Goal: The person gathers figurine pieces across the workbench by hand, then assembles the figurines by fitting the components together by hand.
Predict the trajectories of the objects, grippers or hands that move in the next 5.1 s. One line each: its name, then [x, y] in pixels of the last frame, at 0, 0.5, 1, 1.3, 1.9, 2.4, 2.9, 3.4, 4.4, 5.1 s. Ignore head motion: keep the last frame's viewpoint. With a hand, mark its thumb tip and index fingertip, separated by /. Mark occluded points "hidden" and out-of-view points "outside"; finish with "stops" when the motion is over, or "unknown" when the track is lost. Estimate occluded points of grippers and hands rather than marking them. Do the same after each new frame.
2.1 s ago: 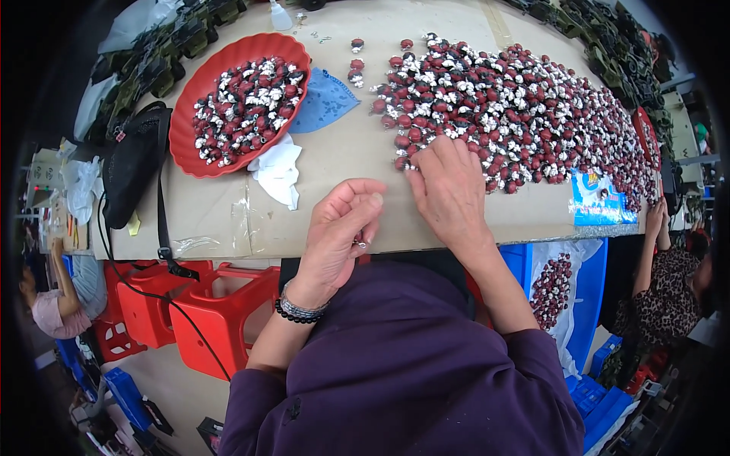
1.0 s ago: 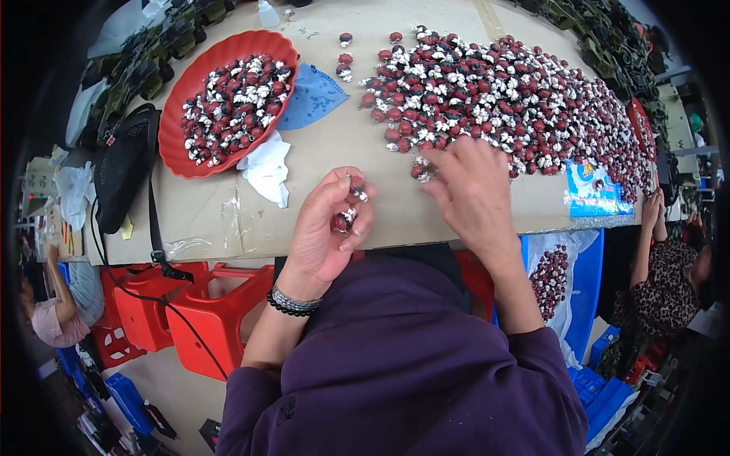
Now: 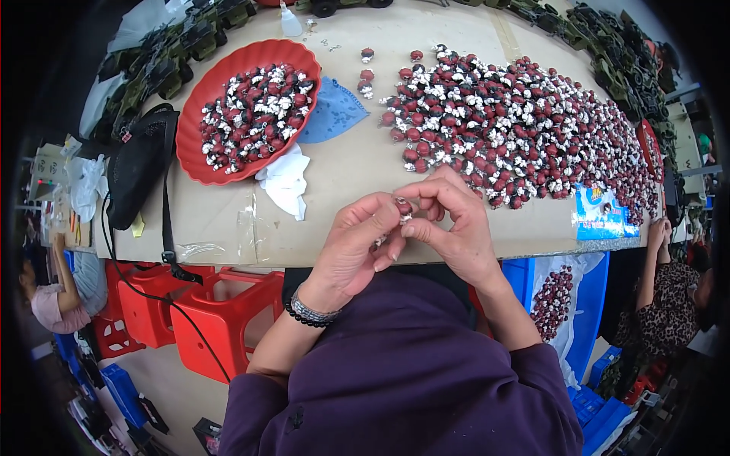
bunch of red and white figurines: [379, 239] [362, 238] [370, 244] [383, 238] [380, 244] [377, 242] [376, 241] [384, 238] [390, 246] [390, 256]
red and white figurine: [403, 210] [374, 216] hidden hidden hidden hidden hidden hidden hidden hidden
red and white figurine: hidden hidden [443, 179] [421, 200] [391, 212] [388, 213] hidden hidden hidden hidden
red and white figurine: hidden [461, 202] [461, 202] [461, 202] [461, 202] [459, 202] [427, 199] [409, 216] [410, 234] hidden
red and white figurine: hidden hidden hidden hidden hidden hidden hidden hidden [465, 203] [424, 220]
left hand: [393, 206]/[409, 210] [357, 202]/[387, 211] [367, 213]/[386, 213] [397, 204]/[409, 194] [372, 194]/[408, 211] [366, 197]/[401, 206] [366, 198]/[400, 212] [402, 219]/[409, 207] [392, 228]/[405, 214] [409, 213]/[424, 207]
right hand: [400, 230]/[401, 197] [475, 179]/[474, 170] [444, 188]/[452, 170] [420, 205]/[430, 182] [463, 192]/[471, 186] [460, 214]/[464, 199] [429, 205]/[426, 188] [412, 223]/[423, 204] [467, 202]/[464, 194] [416, 239]/[435, 215]

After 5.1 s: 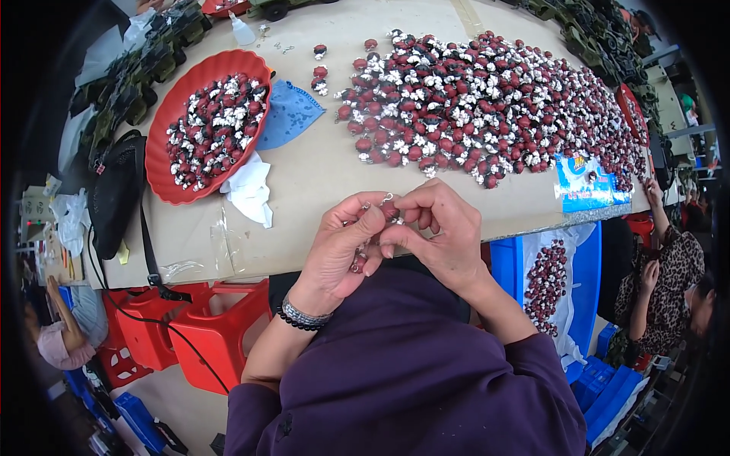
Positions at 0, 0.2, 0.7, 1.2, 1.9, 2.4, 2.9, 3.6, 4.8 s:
bunch of red and white figurines: [359, 253] [359, 252] [160, 132] hidden hidden hidden hidden hidden hidden
red and white figurine: hidden hidden [432, 196] [419, 196] [386, 214] [381, 217] [360, 215] [369, 232] [369, 231]
red and white figurine: hidden hidden hidden hidden [429, 167] [423, 175] [401, 204] [379, 213] [378, 214]
red and white figurine: hidden hidden hidden hidden hidden hidden hidden [438, 166] [402, 204]
left hand: [373, 206]/[390, 198] [369, 202]/[391, 195] [182, 114]/[167, 103] [340, 187]/[343, 170] [370, 202]/[393, 212] [367, 206]/[386, 206] [380, 205]/[393, 197] [363, 201]/[384, 207] [360, 205]/[383, 205]
right hand: [384, 232]/[400, 205] [380, 235]/[398, 205] [458, 176]/[466, 165] [409, 209]/[420, 187] [451, 165]/[458, 148] [422, 184]/[429, 164] [412, 209]/[413, 195] [459, 177]/[462, 157] [393, 218]/[411, 198]

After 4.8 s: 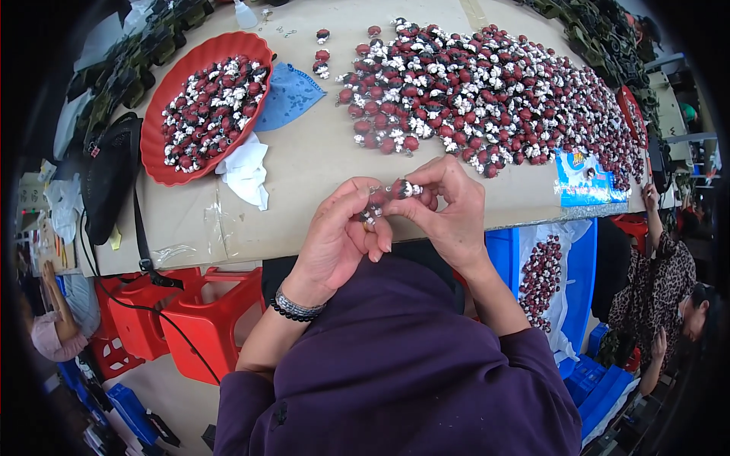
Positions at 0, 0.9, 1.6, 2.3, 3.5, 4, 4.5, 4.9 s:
red and white figurine: [401, 189] [380, 199] [380, 196] [379, 201] [379, 209] [380, 205] hidden hidden
bunch of red and white figurines: hidden [350, 207] [348, 208] [344, 214] [347, 220] [342, 216] [341, 202] [335, 239]
left hand: [360, 188]/[383, 189] [371, 196]/[381, 182] [374, 198]/[375, 186] [371, 204]/[372, 196] [369, 210]/[371, 201] [369, 209]/[369, 193] [362, 197]/[367, 189] [341, 210]/[358, 200]
right hand: [392, 203]/[411, 183] [391, 210]/[398, 204] [389, 198]/[387, 180] [390, 200]/[383, 186] [387, 205]/[385, 201] [391, 194]/[387, 191] [668, 120]/[657, 113] [554, 95]/[548, 85]

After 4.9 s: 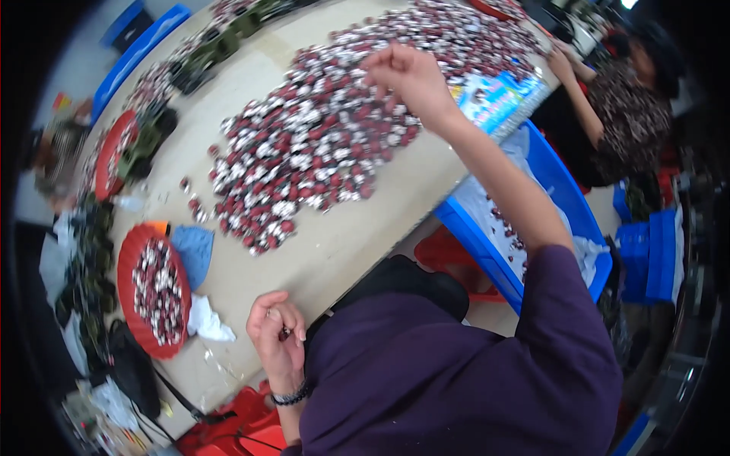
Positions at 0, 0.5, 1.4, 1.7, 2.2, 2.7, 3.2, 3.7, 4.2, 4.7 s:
bunch of red and white figurines: [284, 332] [280, 351] [303, 326] [304, 327] [304, 325] [293, 331] [286, 325] [294, 324] [289, 330] [289, 320]
red and white figurine: hidden hidden [295, 290] [296, 291] [296, 287] [289, 309] hidden hidden hidden hidden
red and white figurine: hidden hidden [273, 244] [273, 244] [273, 244] [273, 244] [279, 255] [283, 287] [283, 312] hidden
left hand: [273, 311]/[283, 293] [268, 340]/[283, 335] [277, 292]/[303, 284] [279, 295]/[305, 287] [279, 290]/[305, 295] [276, 310]/[293, 297] [260, 292]/[279, 278] [267, 289]/[290, 285] [261, 304]/[288, 296] [267, 286]/[281, 269]
right hand: [374, 73]/[365, 68] [305, 228]/[295, 217] [303, 300]/[287, 282] [301, 301]/[288, 283] [303, 286]/[294, 279] [297, 244]/[285, 233] [284, 261]/[278, 240] [292, 303]/[280, 275] [287, 239]/[279, 220] [295, 255]/[293, 249]

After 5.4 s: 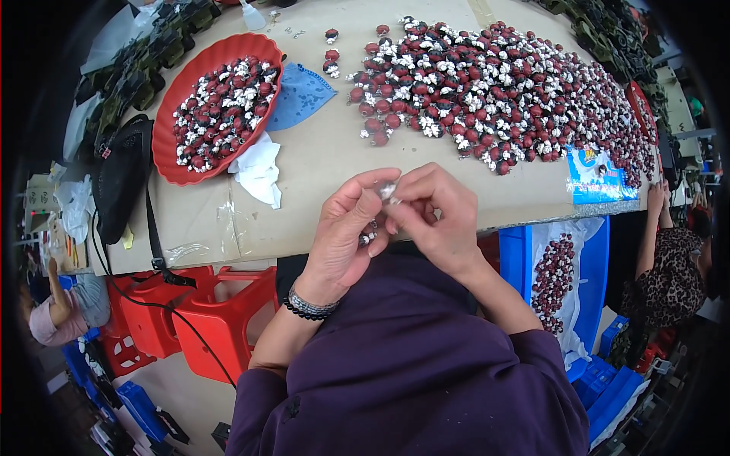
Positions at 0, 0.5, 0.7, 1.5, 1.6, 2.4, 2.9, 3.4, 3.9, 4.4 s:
bunch of red and white figurines: [368, 233] [357, 232] [349, 230] [364, 236] [363, 238] [360, 233] [312, 199] hidden hidden hidden
red and white figurine: [380, 138] [380, 139] [387, 152] [382, 194] [379, 197] [371, 196] hidden hidden hidden hidden
red and white figurine: hidden hidden hidden [374, 125] [374, 125] [374, 125] [374, 125] [373, 124] [358, 181] [368, 194]
left hand: [370, 188]/[393, 178] [340, 219]/[352, 209] [340, 206]/[352, 189] [363, 188]/[386, 182] [359, 189]/[385, 183] [357, 194]/[381, 175] [313, 153]/[322, 144] [229, 118]/[220, 107] [348, 171]/[363, 164] [351, 185]/[376, 182]
right hand: [395, 205]/[400, 193] [393, 149]/[385, 132] [391, 161]/[396, 147] [376, 216]/[394, 185] [372, 220]/[388, 191] [391, 203]/[394, 205] [414, 195]/[405, 190] [393, 134]/[385, 116] [369, 181]/[360, 155] [406, 160]/[398, 144]

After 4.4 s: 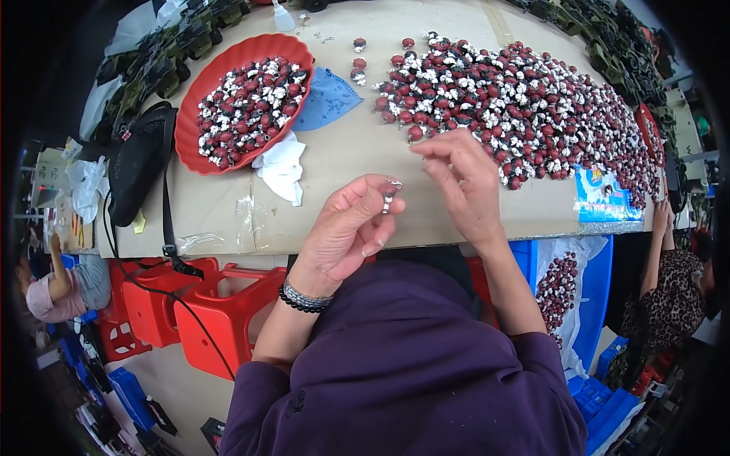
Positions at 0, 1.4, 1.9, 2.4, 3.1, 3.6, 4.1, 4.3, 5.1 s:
red and white figurine: [388, 195] hidden hidden hidden [371, 235] [360, 233] [374, 236] [372, 238] [368, 248]
red and white figurine: [415, 133] hidden [404, 202] [394, 202] hidden hidden hidden hidden hidden
left hand: [371, 186]/[394, 186] [411, 193]/[421, 201] [387, 190]/[403, 208] [378, 191]/[391, 209] [400, 176]/[421, 199] [380, 192]/[396, 191] [381, 196]/[400, 206] [379, 197]/[401, 204] [370, 206]/[386, 234]
right hand: [423, 167]/[417, 151] [414, 212]/[435, 188] [403, 216]/[401, 187] [400, 214]/[394, 189] [430, 110]/[412, 100] [402, 197]/[398, 182] [403, 205]/[401, 193] [397, 212]/[400, 193] [415, 124]/[404, 114]

